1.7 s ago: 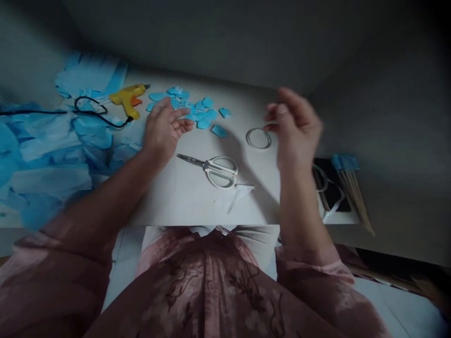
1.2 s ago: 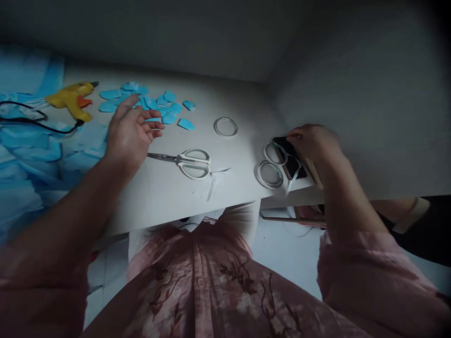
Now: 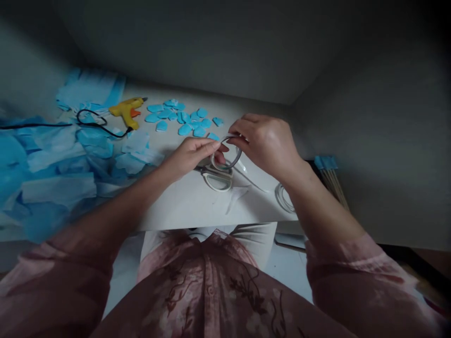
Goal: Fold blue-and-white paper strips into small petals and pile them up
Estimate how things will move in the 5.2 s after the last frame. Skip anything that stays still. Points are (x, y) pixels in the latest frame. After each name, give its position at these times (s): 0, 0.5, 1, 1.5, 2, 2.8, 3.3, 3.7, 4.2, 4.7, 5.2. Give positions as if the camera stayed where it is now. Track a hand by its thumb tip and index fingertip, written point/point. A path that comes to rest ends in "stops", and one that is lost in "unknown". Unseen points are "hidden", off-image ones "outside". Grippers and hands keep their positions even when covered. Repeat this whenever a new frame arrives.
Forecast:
white tape roll with green-marked core: (227, 153) (211, 123) (203, 117) (225, 118) (229, 109) (275, 109) (258, 133) (255, 125) (231, 123) (213, 100) (179, 107)
left hand: (224, 141)/(224, 157) (215, 131)/(211, 146) (212, 128)/(216, 128) (209, 121)/(210, 131) (220, 135)/(216, 143) (218, 147)/(213, 152) (239, 151)/(249, 142) (232, 145)/(241, 143) (220, 139)/(212, 146) (204, 119)/(204, 127) (175, 100)/(179, 110)
right hand: (231, 137)/(230, 139) (232, 153)/(220, 145) (224, 141)/(221, 149) (220, 110)/(224, 132) (225, 118)/(218, 126) (280, 105)/(261, 108) (273, 107)/(245, 130) (243, 141)/(239, 121) (264, 136)/(256, 121) (236, 168)/(230, 143) (218, 172)/(208, 164)

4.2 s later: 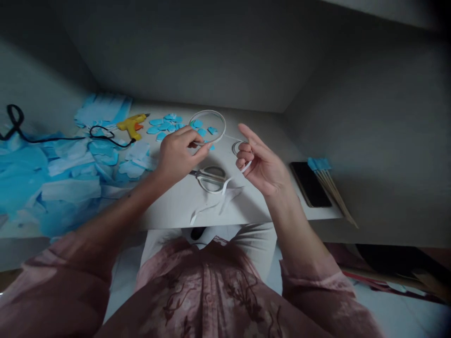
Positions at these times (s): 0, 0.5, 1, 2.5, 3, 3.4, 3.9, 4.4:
white tape roll with green-marked core: (208, 128) (194, 109) (173, 119) (195, 136) (204, 140) (206, 140) (179, 119) (206, 117)
white-handled scissors: (209, 177) (209, 177) (204, 174) (224, 165) (221, 161) (222, 162) (233, 165) (232, 171)
long white strip of tape backing: hidden hidden hidden (181, 191) (180, 190) (181, 190) (176, 169) (180, 182)
left hand: (207, 144)/(201, 150) (192, 127)/(193, 134) (168, 114)/(173, 121) (185, 128)/(197, 141) (201, 155)/(205, 157) (203, 150)/(205, 160) (173, 124)/(180, 124) (184, 126)/(197, 135)
right hand: (245, 139)/(238, 127) (222, 168)/(216, 146) (211, 175)/(203, 168) (224, 170)/(211, 171) (221, 160)/(208, 170) (218, 158)/(205, 166) (223, 181)/(220, 154) (216, 138)/(218, 109)

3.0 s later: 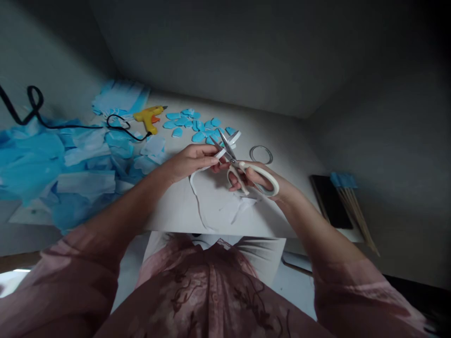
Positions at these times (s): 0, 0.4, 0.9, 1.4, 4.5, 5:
white tape roll with green-marked core: (228, 145) (229, 144) (203, 118) (240, 122) hidden hidden
white-handled scissors: (244, 170) (245, 171) (254, 174) (245, 180) stops
long white strip of tape backing: (197, 195) (197, 195) (193, 172) (204, 194) hidden hidden
left hand: (223, 160)/(226, 162) (225, 156)/(225, 165) (196, 122)/(203, 124) (221, 134)/(229, 143) (121, 306)/(119, 283) unknown
right hand: (248, 171)/(227, 177) (243, 168)/(225, 172) (242, 191)/(241, 160) (245, 146)/(249, 111) unknown

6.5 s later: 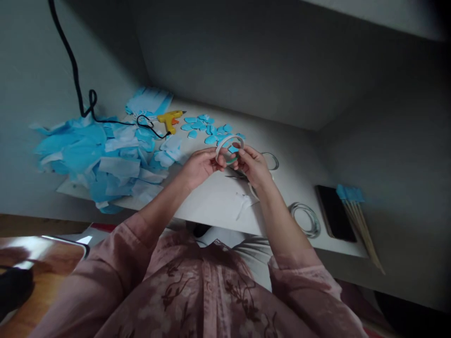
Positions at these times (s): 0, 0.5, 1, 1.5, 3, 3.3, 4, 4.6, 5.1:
white tape roll with green-marked core: (230, 150) (249, 136) (235, 144) (238, 140) (280, 147) (279, 154) (278, 164) (285, 182) (338, 215)
white-handled scissors: (246, 181) (246, 181) (244, 177) (249, 179) (292, 180) (320, 178) (304, 175) (281, 174) (281, 174)
thin whitish tape ring: (269, 161) (269, 161) (269, 161) (269, 161) (269, 161) (269, 161) (269, 158) (272, 178) (306, 219)
left hand: (217, 152)/(225, 151) (231, 121)/(241, 128) (229, 130)/(231, 138) (228, 142)/(234, 143) (257, 147)/(260, 151) unknown
right hand: (238, 149)/(233, 145) (269, 170)/(264, 165) (244, 177)/(238, 175) (245, 174)/(240, 172) (299, 190)/(292, 176) (323, 187)/(324, 176) (310, 183)/(306, 173) (277, 190)/(273, 184) (320, 228)/(317, 227)

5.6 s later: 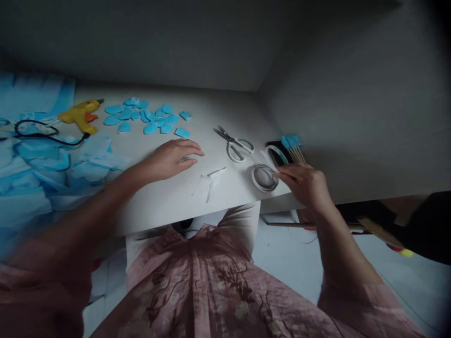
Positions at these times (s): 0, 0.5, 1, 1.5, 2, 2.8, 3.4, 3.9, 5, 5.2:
small folded blue paper petal: (183, 133) (183, 133) (183, 133) (165, 124) hidden hidden hidden hidden hidden hidden
white tape roll with green-marked core: (276, 158) (206, 138) (201, 140) (194, 142) stops
blue paper petal: hidden hidden hidden hidden hidden (131, 102) (144, 94) (134, 99) stops
left hand: (196, 160)/(202, 157) (178, 179)/(184, 189) (179, 186)/(184, 195) (180, 184)/(182, 192) (180, 186)/(185, 193) (181, 188)/(185, 193) (184, 186)/(188, 191) stops
right hand: (273, 173)/(268, 171) (208, 148)/(209, 149) (174, 144)/(175, 147) (166, 127)/(169, 133) (130, 131)/(131, 138) (135, 105)/(124, 95) (151, 91)/(143, 88) (158, 91)/(154, 92) (90, 146)/(87, 152) (98, 150)/(94, 157)

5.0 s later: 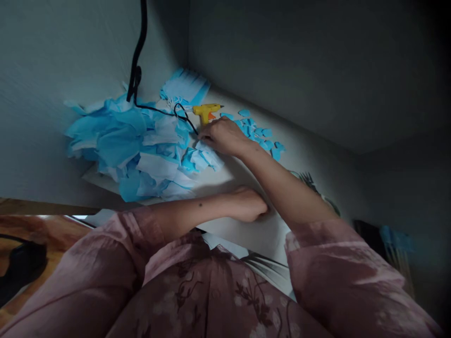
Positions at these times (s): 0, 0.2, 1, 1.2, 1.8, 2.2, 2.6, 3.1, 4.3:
white paper piece: (206, 150) (205, 151) (299, 152) (302, 158) (303, 160) (287, 160) (287, 163) (273, 159) (271, 160)
blue paper strip: hidden hidden (268, 171) (268, 171) (257, 177) (214, 152) stops
right hand: (206, 139)/(198, 141) (208, 144)/(199, 146) (297, 146)/(293, 148) (303, 152)/(295, 153) (305, 156)/(299, 152) (294, 156)/(290, 153) (295, 159)/(296, 151) (302, 165)/(295, 155) (283, 178)/(275, 178)

